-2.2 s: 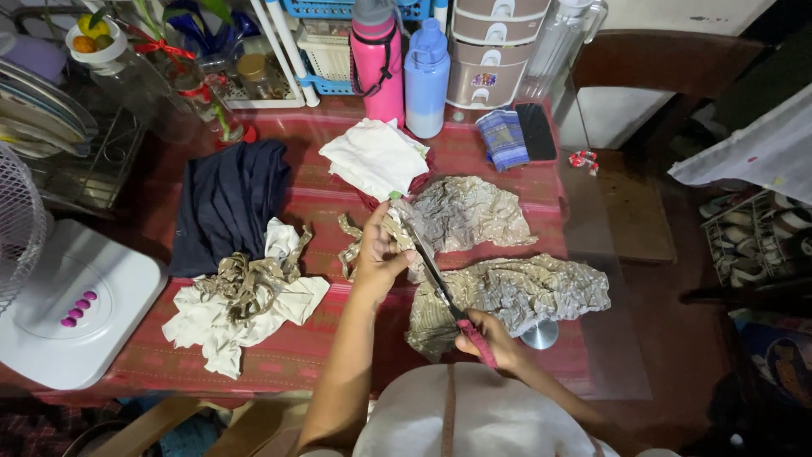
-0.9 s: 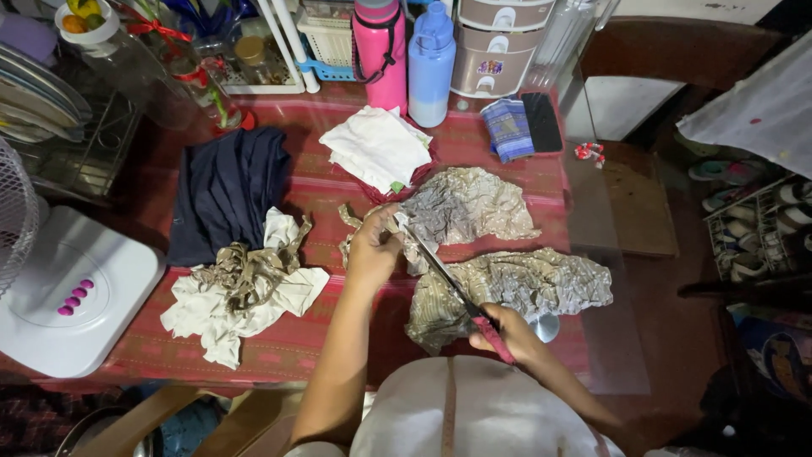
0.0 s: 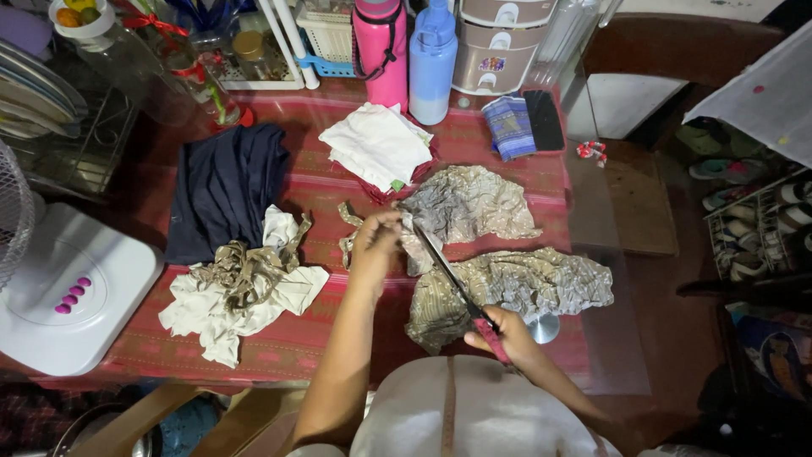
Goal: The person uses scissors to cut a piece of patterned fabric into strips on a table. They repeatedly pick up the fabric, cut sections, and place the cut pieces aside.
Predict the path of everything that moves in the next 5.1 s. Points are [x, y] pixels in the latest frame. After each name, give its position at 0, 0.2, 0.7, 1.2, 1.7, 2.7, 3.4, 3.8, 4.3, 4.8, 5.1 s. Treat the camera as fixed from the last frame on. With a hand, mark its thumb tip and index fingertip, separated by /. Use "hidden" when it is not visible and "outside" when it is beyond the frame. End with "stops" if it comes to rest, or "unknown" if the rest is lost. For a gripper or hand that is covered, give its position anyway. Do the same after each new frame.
narrow beige fabric strip: [350, 234] [348, 233] [350, 233] [349, 234] [352, 235] [351, 235] [355, 237] [352, 236] [349, 219] stops
left hand: [397, 227]/[393, 210] [400, 218]/[385, 215] [397, 234]/[383, 215] [397, 242]/[393, 221] [406, 248]/[396, 210] [407, 251]/[379, 202] [416, 263]/[379, 208] [392, 233]/[388, 215] [393, 240]/[379, 205] [392, 235]/[374, 207] [382, 231]/[376, 207]
right hand: [464, 335]/[485, 333] [463, 338]/[484, 334] [473, 332]/[495, 334] [470, 349]/[485, 340] [463, 345]/[471, 334] [454, 336]/[474, 333] [454, 330]/[467, 324] [456, 330]/[473, 329] [461, 342]/[473, 337] stops

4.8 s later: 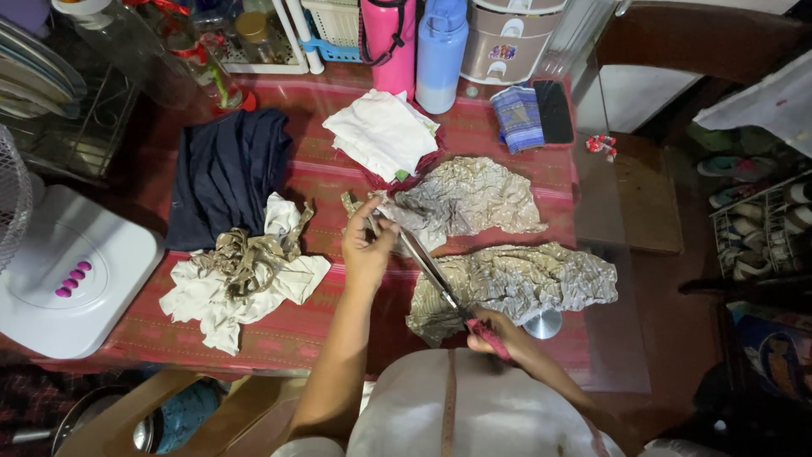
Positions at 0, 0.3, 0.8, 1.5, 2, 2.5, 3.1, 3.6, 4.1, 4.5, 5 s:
pink-handled scissors: [458, 305] [458, 305] [451, 305] [453, 309] [454, 301] [454, 300] [455, 292] [518, 291] [512, 293] [506, 288] [519, 300]
beige dotted fabric piece: [414, 223] [411, 227] [409, 226] [405, 232] [415, 230] [418, 230] [424, 236] [421, 248] [429, 249] [426, 236] [463, 242]
narrow beige fabric strip: [353, 207] [352, 208] [360, 212] [361, 213] [367, 213] [365, 217] [362, 225] [299, 230] [323, 225] stops
left hand: [397, 227]/[379, 198] [387, 223]/[382, 198] [385, 229]/[373, 191] [375, 233]/[359, 189] [398, 245]/[383, 196] [411, 243]/[388, 199] [419, 245]/[393, 201] [242, 229]/[240, 218] [402, 241]/[384, 245] [416, 225]/[417, 216] [418, 195]/[418, 174]
right hand: [466, 341]/[479, 338] [468, 338]/[477, 336] [463, 340]/[469, 332] [478, 313]/[491, 323] [477, 307]/[484, 316] [463, 321]/[464, 322] [452, 326]/[463, 321] [509, 323]/[522, 319] [537, 328]/[541, 320] [508, 303]/[516, 268] [476, 233]/[476, 214]

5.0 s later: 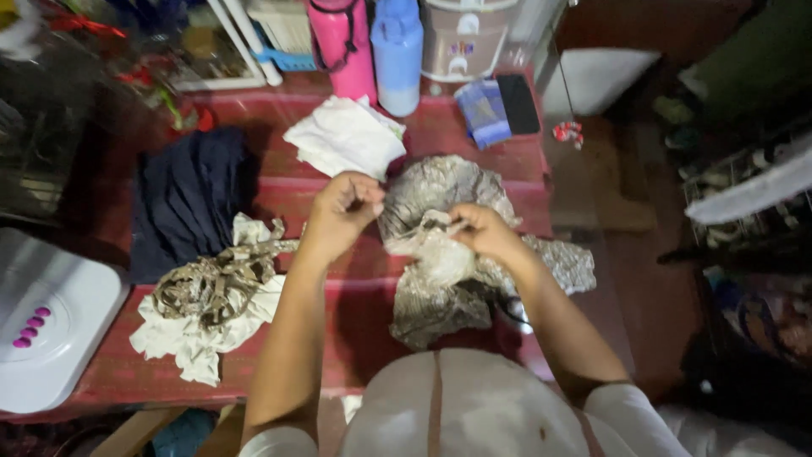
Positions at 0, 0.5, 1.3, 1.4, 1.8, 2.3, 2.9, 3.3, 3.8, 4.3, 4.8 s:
pink-handled scissors: [495, 302] [494, 298] [494, 294] [495, 294] [514, 320] [488, 329] [486, 325] [478, 318] [473, 318] [491, 308] [474, 292]
beige dotted fabric piece: [434, 249] [436, 252] [406, 231] [400, 227] [415, 234] [418, 228] [428, 235] [428, 244] [430, 245] [389, 244] [384, 243]
left hand: [381, 208]/[379, 187] [440, 237]/[435, 236] [399, 234]/[377, 231] [396, 235]/[385, 230] [396, 237]/[391, 218] [422, 247]/[399, 206] [434, 263]/[422, 222] [439, 268]/[417, 230] [437, 269]/[414, 231] [365, 251]/[344, 230] [375, 222]/[388, 210]
right hand: [447, 239]/[444, 220] [456, 264]/[452, 246] [523, 329]/[520, 314] [531, 328]/[524, 316] [518, 356]/[526, 347] [509, 375]/[498, 357] [501, 369]/[504, 361] [483, 359]/[484, 348] [476, 347]/[487, 352] [508, 341]/[512, 334] [455, 283]/[466, 252]

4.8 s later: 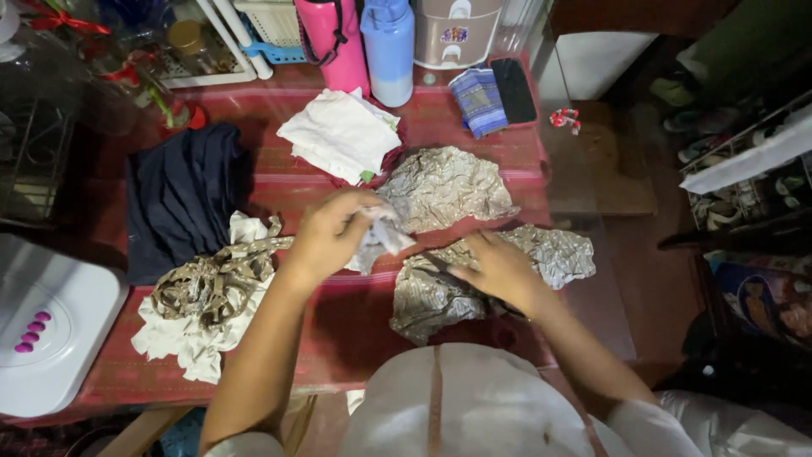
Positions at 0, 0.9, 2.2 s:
beige dotted fabric piece: [378, 236] [422, 126] [391, 240]
beige dotted fabric piece: [447, 187] [447, 187] [405, 209]
left hand: [368, 215]/[380, 203] [320, 116]/[324, 118] [372, 255]/[369, 242]
right hand: [453, 274]/[462, 242] [517, 120]/[515, 115] [436, 246]/[433, 236]

